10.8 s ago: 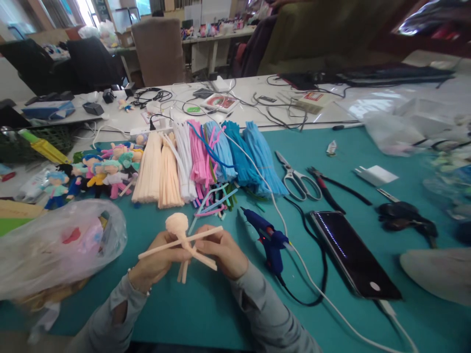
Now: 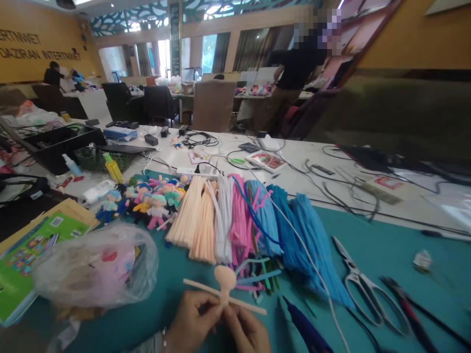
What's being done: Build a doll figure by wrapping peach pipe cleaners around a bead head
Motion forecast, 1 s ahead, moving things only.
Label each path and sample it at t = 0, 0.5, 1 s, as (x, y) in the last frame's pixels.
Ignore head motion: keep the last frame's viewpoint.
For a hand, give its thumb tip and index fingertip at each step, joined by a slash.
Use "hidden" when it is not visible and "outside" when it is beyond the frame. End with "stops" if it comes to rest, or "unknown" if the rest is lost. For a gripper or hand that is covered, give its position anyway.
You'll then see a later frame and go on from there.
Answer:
peach pipe cleaner doll with round head: (224, 295) (219, 295) (209, 301)
left hand: (222, 304)/(225, 316) (222, 317)/(221, 304) (202, 325)/(192, 317)
right hand: (223, 304)/(219, 319) (219, 298)/(214, 310) (215, 304)/(210, 317)

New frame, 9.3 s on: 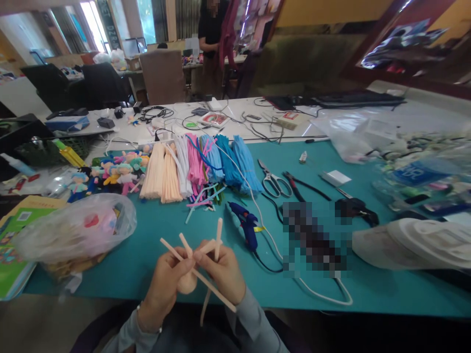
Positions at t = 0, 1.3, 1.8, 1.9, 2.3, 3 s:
peach pipe cleaner doll with round head: (190, 267) (182, 266) (183, 265) (185, 265) (186, 265) (177, 258)
long peach pipe cleaner: (212, 273) (248, 276) (224, 275) (221, 274) (238, 275) (276, 279)
left hand: (194, 256)/(190, 258) (185, 260)/(180, 261) (193, 258)/(186, 261) (194, 258)/(187, 262) (195, 263)/(186, 262) (184, 253)/(180, 256)
right hand: (193, 250)/(195, 261) (238, 272)/(230, 267) (219, 271)/(207, 269) (217, 269)/(206, 269) unknown

